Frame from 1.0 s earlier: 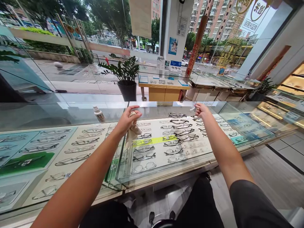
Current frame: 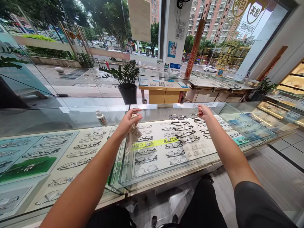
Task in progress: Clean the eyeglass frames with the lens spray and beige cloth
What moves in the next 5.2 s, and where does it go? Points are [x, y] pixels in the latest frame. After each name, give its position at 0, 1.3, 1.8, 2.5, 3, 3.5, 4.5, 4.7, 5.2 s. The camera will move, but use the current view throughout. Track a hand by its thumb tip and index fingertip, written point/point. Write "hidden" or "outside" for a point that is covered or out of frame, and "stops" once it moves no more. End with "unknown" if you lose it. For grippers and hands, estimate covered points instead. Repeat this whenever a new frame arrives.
dark round eyeglasses with tag: [199, 115] [155, 123] [148, 120] [148, 119] [150, 120] [153, 121] [158, 117] [157, 118] [164, 114]
beige cleaning cloth: [135, 129] [131, 140] [130, 138] [136, 135] [140, 136] [134, 127] [146, 129] [147, 130] [144, 129]
left hand: [143, 117]/[141, 112] [147, 120]/[146, 124] [146, 117]/[147, 120] [148, 120]/[144, 124] [151, 120]/[148, 121] [143, 117]/[141, 118] [151, 123]/[155, 119] [152, 124]/[156, 121] [150, 124]/[150, 125]
right hand: [196, 106]/[198, 108] [159, 123]/[156, 125] [152, 123]/[147, 120] [152, 122]/[150, 121] [152, 121]/[151, 122] [155, 122]/[155, 124] [160, 116]/[159, 118] [159, 117]/[159, 119] [166, 111]/[165, 112]

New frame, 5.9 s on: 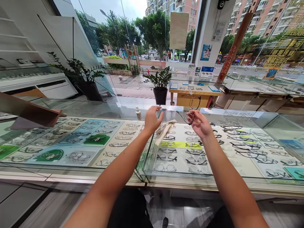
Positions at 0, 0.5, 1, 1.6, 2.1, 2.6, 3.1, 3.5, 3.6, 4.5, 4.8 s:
dark round eyeglasses with tag: [192, 113] [190, 113] [188, 115] [185, 118] [177, 123] [181, 121] [183, 120] stops
beige cleaning cloth: [165, 130] [165, 130] [165, 130] [165, 130] [165, 130] [165, 130] [165, 130] [165, 130] [165, 130] [164, 129] [169, 124]
small lens spray bottle: [138, 113] [139, 113] [159, 116] [175, 123] [165, 119] [143, 112] stops
left hand: [162, 113]/[161, 109] [144, 114]/[141, 112] [157, 104]/[160, 118] [180, 121]/[177, 124] [170, 114]/[173, 115] [147, 112]/[146, 109] [146, 115]/[144, 111] [155, 112]/[151, 107] [163, 115]/[164, 113] [170, 116]/[167, 119] [169, 112]/[167, 115]
right hand: [195, 111]/[193, 112] [187, 116]/[189, 117] [187, 115]/[188, 117] [183, 116]/[183, 118] [175, 123]/[177, 126] [179, 120]/[180, 123] [181, 119]/[182, 122] [181, 118]/[182, 121] stops

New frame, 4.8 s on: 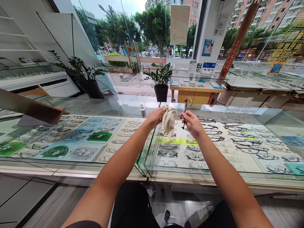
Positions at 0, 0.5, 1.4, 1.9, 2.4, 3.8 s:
beige cleaning cloth: [169, 120] [180, 124] [181, 123] [178, 123] [178, 121] [176, 117]
left hand: [169, 109]/[167, 112] [179, 116]/[176, 119] [184, 122]/[183, 121] [184, 121]/[184, 119] [184, 119]/[183, 116] [172, 109]/[174, 116]

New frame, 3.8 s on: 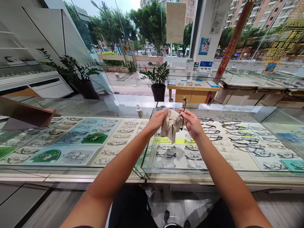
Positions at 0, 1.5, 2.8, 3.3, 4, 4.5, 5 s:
dark round eyeglasses with tag: [182, 115] [176, 118] [184, 112] [176, 114] [185, 65] stops
beige cleaning cloth: [171, 124] [171, 125] [154, 119] [156, 113] [151, 77] stops
left hand: [170, 109]/[172, 116] [171, 110]/[172, 114] [154, 99]/[152, 110] [175, 121]/[169, 104] [177, 75]/[161, 58] [174, 79]/[162, 61] [173, 77]/[161, 63]
right hand: [181, 113]/[180, 116] [174, 119]/[176, 122] [183, 111]/[184, 114] [180, 117]/[180, 121] [189, 83]/[200, 65] [193, 80]/[200, 63] [194, 78]/[201, 62]

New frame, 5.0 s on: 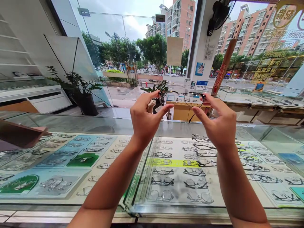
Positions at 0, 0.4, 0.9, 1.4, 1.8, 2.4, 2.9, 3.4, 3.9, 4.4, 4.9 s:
dark round eyeglasses with tag: [183, 96] [184, 97] [181, 98] [181, 99] [182, 98] [183, 98] [182, 98] [179, 98] [184, 99] [182, 99] [179, 101]
beige cleaning cloth: [151, 106] [152, 108] [151, 109] [151, 108] [152, 106] [154, 106] [153, 106] [151, 107] [159, 112] [157, 109] [156, 110]
left hand: [174, 106]/[162, 93] [174, 105]/[163, 93] [175, 107]/[163, 93] [174, 106]/[162, 92] [174, 105]/[164, 94] [174, 106]/[163, 96] [174, 107]/[161, 93] [168, 106]/[156, 89] [177, 111]/[164, 93] [175, 108]/[163, 92] [171, 108]/[161, 93]
right hand: [193, 109]/[200, 93] [193, 109]/[199, 94] [193, 111]/[197, 97] [192, 111]/[197, 98] [193, 109]/[198, 96] [193, 108]/[198, 94] [192, 110]/[198, 94] [203, 103]/[200, 96] [206, 97]/[203, 99] [203, 98]/[202, 101] [199, 101]/[199, 101]

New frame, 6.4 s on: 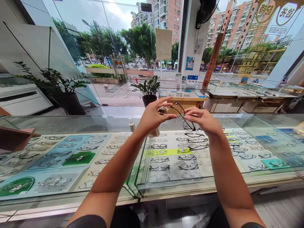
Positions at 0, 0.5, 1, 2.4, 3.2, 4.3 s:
dark round eyeglasses with tag: [183, 116] [193, 144] [208, 155] [201, 152] [201, 151] hidden
black-framed eyeglasses: hidden hidden hidden [199, 142] [197, 141] [165, 129]
beige cleaning cloth: [158, 122] [173, 161] [161, 162] [145, 152] [137, 150] [151, 145]
left hand: [180, 118]/[175, 99] [189, 142]/[185, 126] [175, 145]/[170, 140] [152, 145]/[148, 145] [137, 139]/[135, 143] [164, 130]/[165, 131]
right hand: [184, 118]/[185, 118] [194, 148]/[195, 148] [208, 160]/[207, 157] [208, 150]/[206, 148] [201, 144]/[201, 145] [168, 130]/[164, 129]

